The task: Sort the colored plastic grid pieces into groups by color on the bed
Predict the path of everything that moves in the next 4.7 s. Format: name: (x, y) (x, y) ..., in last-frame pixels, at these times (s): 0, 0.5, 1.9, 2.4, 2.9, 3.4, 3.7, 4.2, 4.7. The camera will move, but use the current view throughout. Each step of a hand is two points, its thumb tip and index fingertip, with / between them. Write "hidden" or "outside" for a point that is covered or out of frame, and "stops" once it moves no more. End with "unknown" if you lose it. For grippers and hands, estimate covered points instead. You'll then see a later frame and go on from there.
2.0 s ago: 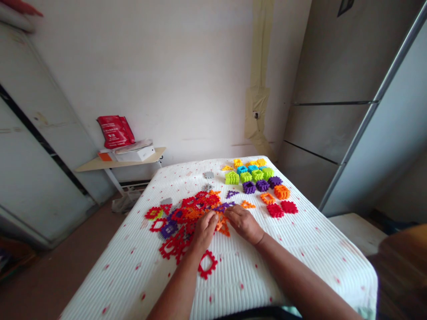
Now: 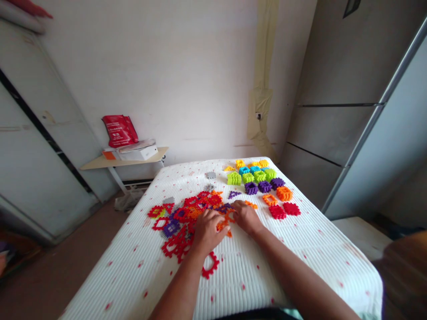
orange triangular grid piece: hidden hidden (206, 193) (202, 194) (209, 209) (209, 212) (211, 212) (218, 214) (247, 203)
left hand: (227, 226)/(225, 223) (217, 224)/(218, 224) (172, 216)/(170, 215) (171, 215)/(170, 213) (198, 214)/(202, 211) (201, 213)/(204, 212) (203, 215)/(206, 213) (210, 221)/(211, 222) (208, 220)/(209, 218)
right hand: (237, 211)/(232, 210) (226, 210)/(225, 209) (205, 199)/(210, 193) (206, 199)/(204, 196) (220, 213)/(218, 212) (219, 213)/(215, 211) (220, 212)/(214, 211) (225, 218)/(221, 218) (257, 203)/(253, 203)

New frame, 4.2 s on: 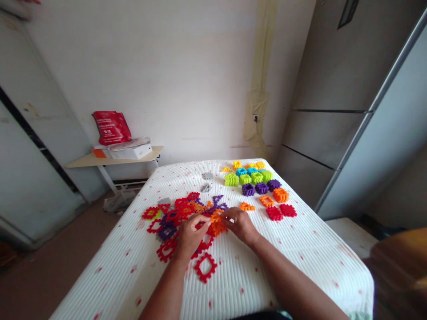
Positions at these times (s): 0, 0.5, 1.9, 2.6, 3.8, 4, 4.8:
orange triangular grid piece: (217, 216) (246, 205) stops
left hand: (208, 223)/(209, 224) (206, 222)/(207, 220) (206, 221)/(208, 221) (217, 235)/(215, 231) (206, 218)/(207, 211) (208, 220)/(209, 211) (209, 223)/(213, 221)
right hand: (223, 219)/(219, 220) (255, 204)/(251, 204) (253, 207)/(251, 206) (251, 205)/(248, 203) (224, 220)/(223, 222) (221, 219)/(220, 219) (223, 217)/(220, 219)

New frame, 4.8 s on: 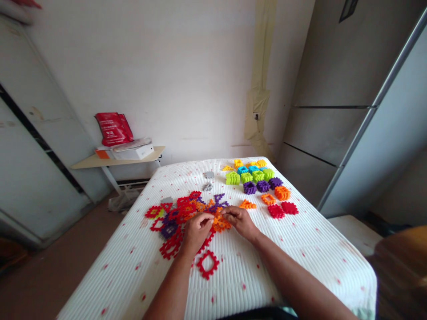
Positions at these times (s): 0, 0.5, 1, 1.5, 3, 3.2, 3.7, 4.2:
orange triangular grid piece: (218, 214) (216, 215) (245, 200) (245, 203) stops
right hand: (225, 216)/(221, 217) (222, 219)/(219, 215) (253, 201)/(249, 201) (256, 203)/(252, 204) (223, 220)/(224, 221) (223, 222)/(224, 221) (229, 222)/(228, 219) (233, 220)/(224, 209)

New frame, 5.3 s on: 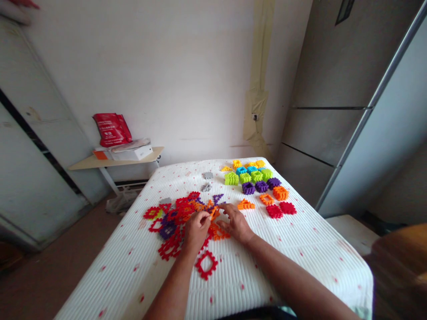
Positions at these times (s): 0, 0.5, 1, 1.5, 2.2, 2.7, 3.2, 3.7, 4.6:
orange square grid piece: (213, 212) (213, 210) (214, 217) (212, 211) (269, 195) (267, 196) stops
orange triangular grid piece: (220, 234) (220, 234) (220, 234) (220, 234) (220, 234) (220, 234) (220, 234) (218, 233) (217, 219)
left hand: (209, 218)/(210, 219) (210, 218)/(209, 217) (210, 217)/(209, 212) (207, 216)/(203, 216) (208, 214)/(204, 209) (208, 215)/(205, 210) (209, 216)/(205, 210) (202, 215)/(204, 213) (212, 221)/(213, 221)
right hand: (221, 222)/(218, 209) (217, 223)/(217, 204) (220, 223)/(212, 209) (216, 223)/(215, 209) (270, 199)/(272, 197) (268, 200)/(270, 195) (268, 202)/(270, 198) (226, 233)/(224, 228) (222, 225)/(222, 222)

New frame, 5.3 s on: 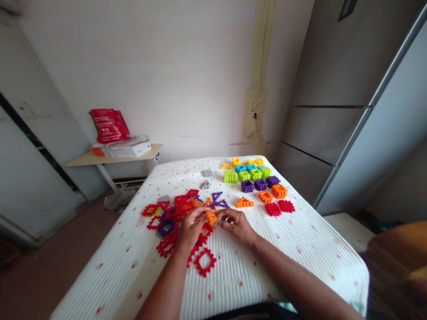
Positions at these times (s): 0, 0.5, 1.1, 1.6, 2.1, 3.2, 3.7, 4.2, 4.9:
orange triangular grid piece: (211, 218) (212, 222) (245, 198) (243, 200) (243, 201) (245, 201) (245, 201) hidden hidden
orange triangular grid piece: hidden hidden hidden hidden (211, 210) (211, 212) (213, 211) (241, 194) (244, 199)
right hand: (219, 223)/(218, 221) (217, 227)/(217, 223) (255, 200)/(251, 199) (253, 202)/(249, 202) (253, 202)/(248, 202) (221, 213)/(219, 215) (225, 213)/(222, 214) (250, 197)/(248, 197) (254, 201)/(251, 201)

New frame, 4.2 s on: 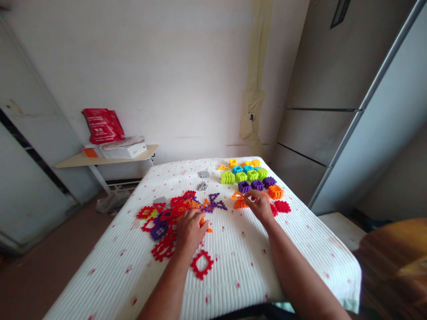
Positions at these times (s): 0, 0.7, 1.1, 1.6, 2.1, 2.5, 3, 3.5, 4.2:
left hand: (205, 221)/(205, 216) (205, 220)/(205, 217) (204, 221)/(204, 217) (200, 223)/(200, 215) (203, 219)/(196, 212) (196, 215)/(194, 209) (201, 218)/(197, 218) (202, 220)/(197, 215) (198, 219)/(196, 217)
right hand: (247, 198)/(245, 199) (251, 202)/(247, 202) (251, 202)/(248, 202) (244, 199)/(243, 202) (225, 218)/(223, 221) stops

